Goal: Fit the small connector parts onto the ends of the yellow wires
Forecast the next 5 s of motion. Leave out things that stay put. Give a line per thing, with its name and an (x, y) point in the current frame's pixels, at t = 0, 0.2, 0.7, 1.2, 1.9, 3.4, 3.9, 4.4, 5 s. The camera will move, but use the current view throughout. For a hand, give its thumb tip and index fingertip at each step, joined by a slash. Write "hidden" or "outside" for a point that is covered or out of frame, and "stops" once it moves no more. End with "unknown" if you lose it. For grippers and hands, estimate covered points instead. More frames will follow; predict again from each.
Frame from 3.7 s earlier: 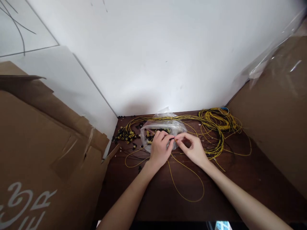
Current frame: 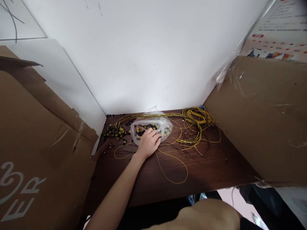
single thin yellow wire: (157, 157) (157, 156) (158, 157) (155, 155) (153, 152) (153, 152) (151, 152) stops
left hand: (161, 138)/(162, 137) (161, 138)/(162, 137) (161, 138)/(162, 137) (156, 134)/(158, 135) (145, 130)/(147, 127) (153, 133)/(155, 131) (152, 131)/(153, 129) (154, 132)/(155, 130) (154, 133)/(156, 131)

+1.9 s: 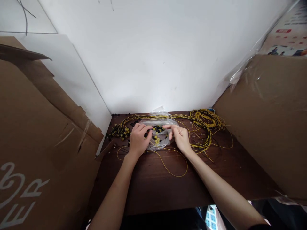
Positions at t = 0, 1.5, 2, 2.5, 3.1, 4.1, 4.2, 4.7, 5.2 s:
single thin yellow wire: (160, 155) (160, 155) (157, 155) (157, 154) (156, 154) (156, 153) (156, 153) (154, 170) (154, 171)
left hand: (152, 131)/(154, 128) (160, 135)/(162, 132) (159, 133)/(160, 130) (161, 134)/(162, 131) (162, 134)/(163, 133) stops
right hand: (173, 126)/(170, 140) (164, 131)/(162, 130) (164, 132)/(162, 132) (167, 129)/(165, 131) (164, 131)/(162, 129) (169, 126)/(170, 129) (169, 126)/(170, 129) (166, 129)/(166, 132) (166, 129)/(166, 128)

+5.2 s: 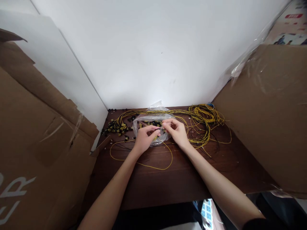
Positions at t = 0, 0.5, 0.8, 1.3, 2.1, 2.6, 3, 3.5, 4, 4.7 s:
single thin yellow wire: (151, 167) (151, 168) (150, 167) (149, 174) (148, 171) (147, 166) (147, 165) (148, 165) (146, 164) (149, 159)
left hand: (160, 131)/(161, 129) (160, 131)/(161, 129) (160, 130)/(161, 129) (160, 130)/(160, 128) (160, 131)/(161, 129) (160, 131)/(160, 129) (160, 130)/(161, 129) (159, 130)/(160, 128) (158, 128)/(160, 127) (155, 127)/(157, 117)
right hand: (164, 124)/(163, 123) (161, 127)/(161, 129) (170, 119)/(169, 123) (163, 124)/(163, 126) (163, 125)/(162, 127) (166, 122)/(166, 125) (167, 121)/(166, 122) (161, 126)/(163, 126) (160, 126)/(160, 129) (172, 117)/(163, 122)

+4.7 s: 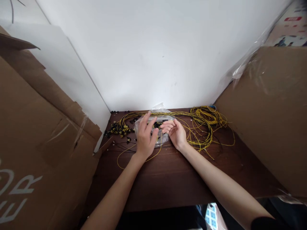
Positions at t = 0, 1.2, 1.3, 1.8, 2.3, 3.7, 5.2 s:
single thin yellow wire: (152, 158) (152, 158) (152, 158) (154, 165) (154, 166) (156, 167) (155, 165)
left hand: (157, 129)/(159, 118) (204, 181)/(206, 147) (202, 173)/(205, 146) (155, 127)/(160, 140) (154, 129)/(157, 142) (163, 130)/(165, 129) (163, 130)/(166, 129)
right hand: (174, 118)/(165, 123) (172, 118)/(162, 121) (174, 117)/(166, 119) (172, 120)/(169, 130) (171, 121)/(167, 132) (167, 121)/(168, 135) (165, 121)/(166, 134)

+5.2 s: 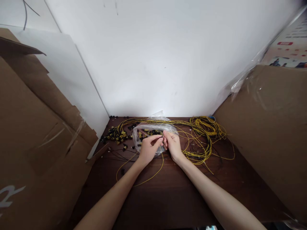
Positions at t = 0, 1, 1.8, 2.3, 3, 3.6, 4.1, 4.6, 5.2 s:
single thin yellow wire: (151, 178) (152, 178) (151, 175) (149, 178) (148, 176) (144, 172) (144, 172) (148, 170) (147, 173)
right hand: (165, 130)/(165, 144) (161, 133)/(163, 144) (166, 129)/(166, 143) (162, 132)/(165, 142) (162, 133)/(163, 143) (162, 132)/(163, 143) (169, 128)/(169, 139) (165, 130)/(166, 142) (165, 130)/(165, 142)

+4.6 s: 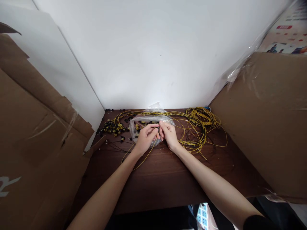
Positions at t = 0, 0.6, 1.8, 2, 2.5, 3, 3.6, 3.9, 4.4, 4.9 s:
right hand: (161, 121)/(162, 132) (160, 121)/(161, 133) (164, 120)/(163, 131) (160, 122)/(163, 133) (162, 121)/(163, 133) (168, 118)/(167, 129) (161, 122)/(162, 133) (161, 122)/(162, 133) (160, 122)/(162, 133) (165, 119)/(165, 131)

